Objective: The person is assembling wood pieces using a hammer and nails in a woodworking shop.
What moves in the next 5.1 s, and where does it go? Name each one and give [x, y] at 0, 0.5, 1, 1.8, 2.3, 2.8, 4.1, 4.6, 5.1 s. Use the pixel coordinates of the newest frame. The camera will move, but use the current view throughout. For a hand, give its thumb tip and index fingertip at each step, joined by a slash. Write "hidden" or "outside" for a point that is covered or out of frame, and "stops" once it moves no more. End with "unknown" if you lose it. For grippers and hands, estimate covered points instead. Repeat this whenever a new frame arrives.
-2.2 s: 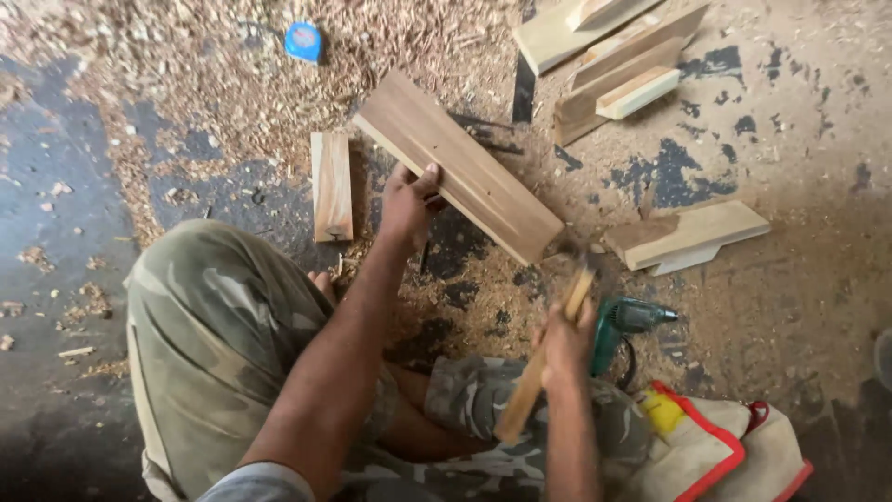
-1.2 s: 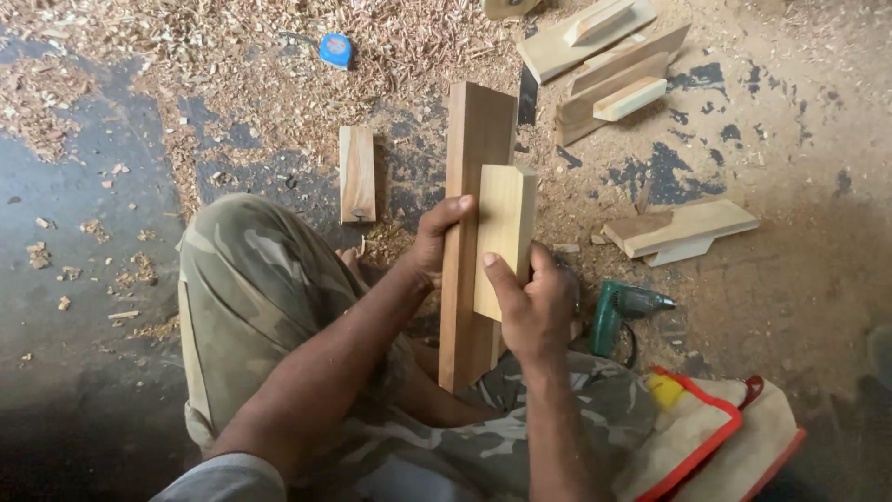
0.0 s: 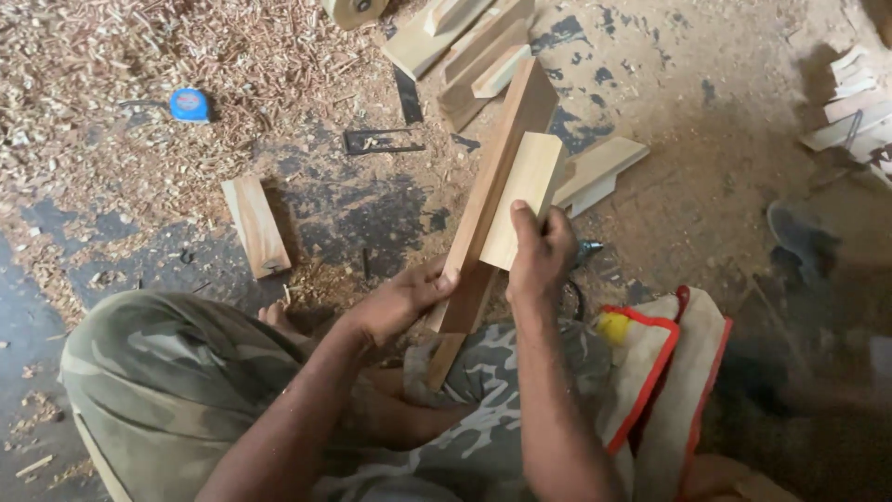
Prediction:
dark wooden float with pale handle: [505, 198] [429, 290] [463, 119] [500, 60] stops
long pale wooden plank: [596, 167] [596, 167] [596, 167] [584, 181] [417, 142] [421, 208] [357, 200] [329, 198] [337, 192]
pale wooden handle block: [592, 195] [592, 195] [592, 195] [592, 195] [592, 195] [592, 195] [592, 195] [587, 200] [384, 240]
left hand: [457, 272]/[473, 260] [377, 230]/[407, 240] [407, 241]/[391, 216] [415, 248]/[413, 243] [358, 171]/[421, 171] [335, 213]/[436, 207] [328, 258]/[327, 176] [309, 247]/[300, 178] [318, 239]/[304, 174]
right hand: [521, 205]/[518, 214] [437, 293]/[437, 293] [462, 127]/[460, 139] [557, 210]/[558, 217] [363, 345]/[392, 274] [396, 82]/outside [400, 229]/[400, 225] [557, 207]/[591, 206] [383, 271]/[401, 238]

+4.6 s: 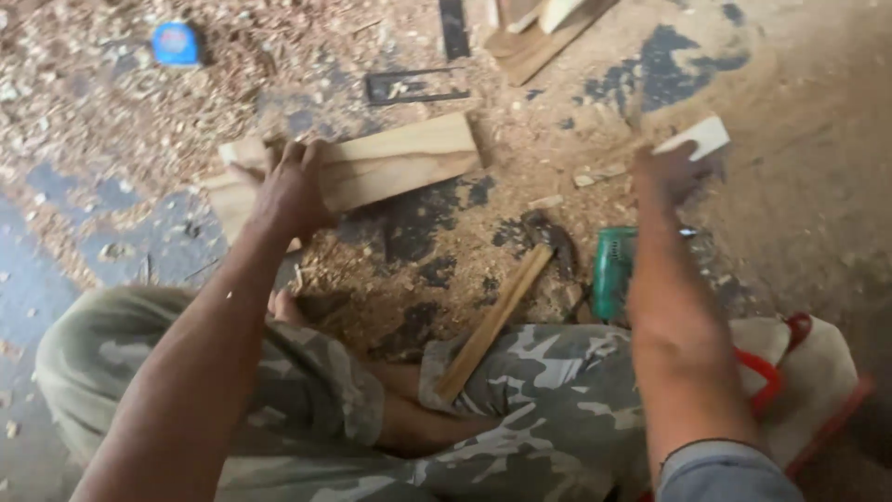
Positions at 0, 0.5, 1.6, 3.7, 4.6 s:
claw hammer with wooden handle: [502, 310] [502, 310] [502, 310] hidden [501, 276]
long pale wooden plank: [346, 173] [351, 169] [455, 119] [331, 157] [331, 157]
pale wooden handle block: [690, 145] [416, 211] [403, 153] stops
left hand: [333, 223]/[318, 140] [341, 216]/[320, 136] [399, 187]/[392, 123] [141, 244]/[129, 226] [174, 222]/[163, 216]
right hand: [646, 149]/[695, 147] [418, 247]/[438, 209] [659, 295]/[678, 267] unknown

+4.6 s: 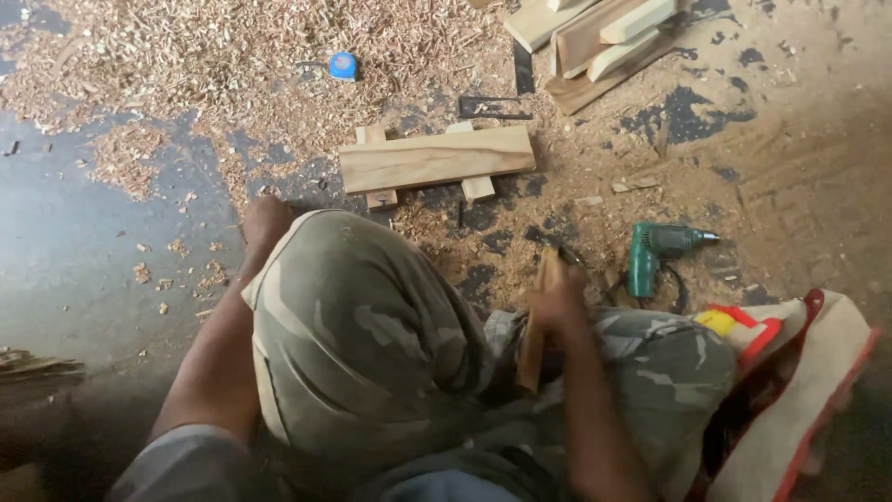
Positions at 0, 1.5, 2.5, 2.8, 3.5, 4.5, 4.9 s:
claw hammer with wooden handle: [539, 310] [473, 366] [473, 366] [473, 366] [489, 357] [487, 355] [513, 252]
thin metal nail: hidden [467, 236] [469, 272] [470, 296] [446, 179] [452, 181] [455, 184]
thin metal nail: hidden [397, 243] [454, 261] hidden hidden hidden hidden
left hand: [289, 210]/[281, 206] [355, 204]/[419, 214] [441, 265]/[455, 263] [461, 296]/[468, 282] [443, 179]/[442, 174] [449, 177]/[449, 175] [450, 180]/[443, 147]
right hand: [540, 287]/[571, 255] [486, 233]/[481, 227] [478, 270]/[482, 270] [472, 290]/[479, 292] [487, 318]/[535, 288] [485, 322]/[526, 289] [498, 243]/[542, 202]

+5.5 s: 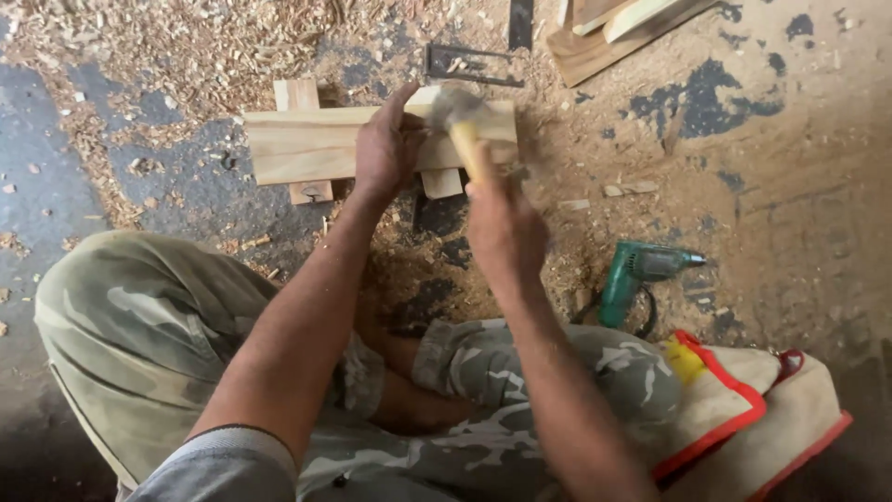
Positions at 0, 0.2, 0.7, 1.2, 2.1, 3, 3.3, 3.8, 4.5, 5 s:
claw hammer with wooden handle: [484, 181] [518, 248] [541, 247] [513, 287] [525, 179] [524, 240] [528, 303] [521, 304] [520, 304] [506, 217]
long pale wooden plank: [379, 142] [379, 142] [393, 134] [397, 140] [411, 132] [404, 134] [421, 139] stops
pale wooden handle block: [439, 179] [439, 179] [453, 150] [477, 185] stops
thin metal nail: [429, 125] [429, 122] hidden hidden hidden hidden [463, 129] stops
left hand: [427, 129]/[417, 83] [412, 120]/[412, 76] [414, 188]/[400, 89] [416, 186]/[410, 91] [422, 190]/[423, 96] [429, 182]/[417, 82] [332, 63]/[346, 70] [392, 115]/[395, 98] [384, 125]/[391, 109] [391, 127]/[393, 91]
right hand: [483, 181]/[497, 145] [511, 209]/[534, 181] [435, 187]/[470, 171] [492, 217]/[535, 192] [514, 189]/[540, 159] [516, 224]/[516, 213] [532, 267]/[524, 270] [524, 271]/[516, 268] [523, 271]/[516, 272] [500, 223]/[515, 191]

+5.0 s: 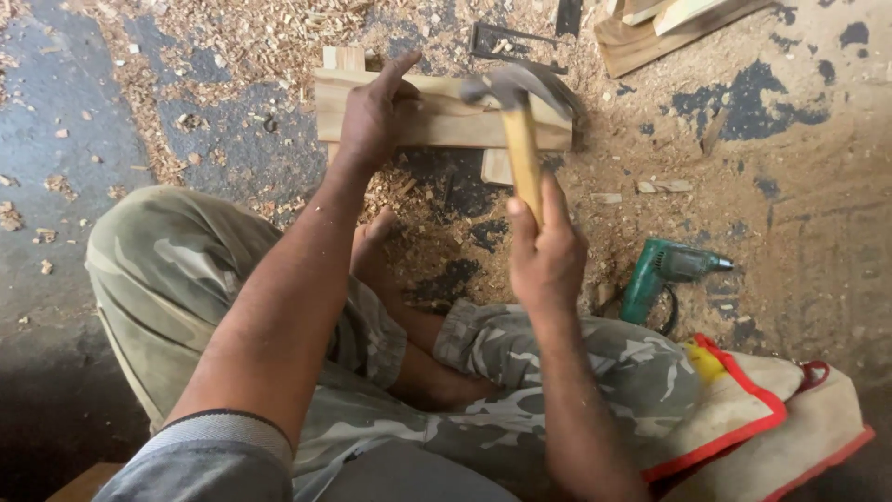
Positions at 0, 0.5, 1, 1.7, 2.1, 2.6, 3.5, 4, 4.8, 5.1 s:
claw hammer with wooden handle: [528, 195] [507, 149] [508, 150] [532, 194] [572, 174] [548, 302] [502, 455] stops
long pale wooden plank: [443, 112] [443, 112] [449, 107] [452, 113] [440, 109] [455, 96] [590, 129] [559, 129] [569, 130] [568, 115]
thin metal nail: [490, 103] [490, 103] [490, 103] [490, 103] [490, 103] [492, 67] [600, 120] [592, 72] [599, 66] [596, 73]
thin metal nail: [418, 100] [419, 96] hidden hidden hidden hidden [517, 224] hidden hidden [516, 203]
left hand: [416, 97]/[421, 58] [415, 101]/[410, 48] [415, 146]/[409, 63] [432, 150]/[420, 64] [448, 158]/[439, 67] [452, 145]/[465, 94] [503, 161]/[589, 181] [504, 127]/[565, 151] [484, 132]/[583, 149] [480, 132]/[557, 147]
right hand: [522, 201]/[540, 169] [497, 167]/[520, 127] [511, 168]/[530, 138] [525, 195]/[542, 172] [560, 176]/[589, 151] [541, 262]/[537, 260] [622, 132]/[632, 104] [538, 198]/[573, 123] [503, 223]/[601, 135] [547, 199]/[576, 139]

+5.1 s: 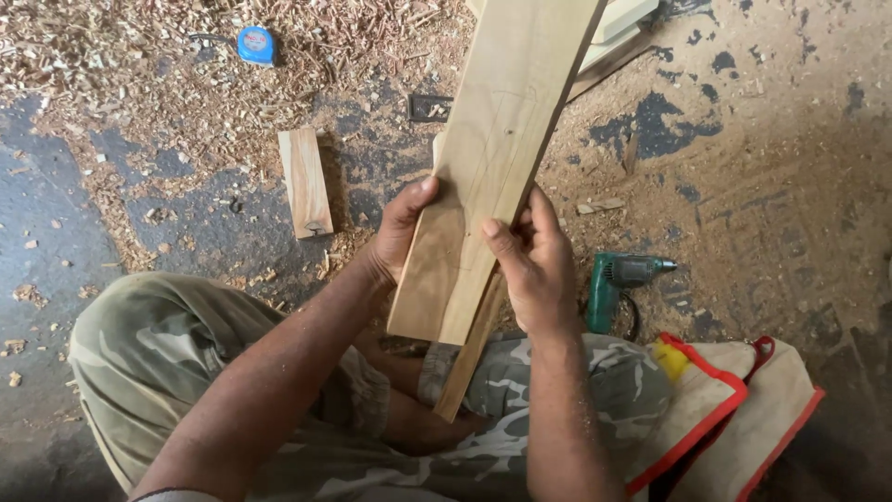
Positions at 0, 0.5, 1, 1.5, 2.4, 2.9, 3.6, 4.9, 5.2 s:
long pale wooden plank: [495, 160] [484, 150] [380, 126] [406, 106] [438, 109] [442, 118] [438, 132] [434, 149] [433, 155]
pale wooden handle block: [438, 149] [438, 149] [456, 178] [526, 155] [414, 147] [398, 150] [382, 156] [369, 183] [376, 188]
left hand: [430, 179]/[494, 188] [454, 206]/[472, 191] [385, 140]/[395, 132] [378, 161]/[409, 144] [442, 178]/[461, 160] [438, 174]/[458, 163] [439, 179]/[459, 175] [428, 167]/[446, 164] [427, 164]/[444, 163]
right hand: [490, 223]/[506, 178] [488, 277]/[522, 263] [434, 218]/[482, 195] [530, 213]/[511, 179] [460, 250]/[501, 227] [455, 247]/[496, 225] [448, 245]/[492, 221] [467, 219]/[469, 188] [460, 213]/[468, 185]

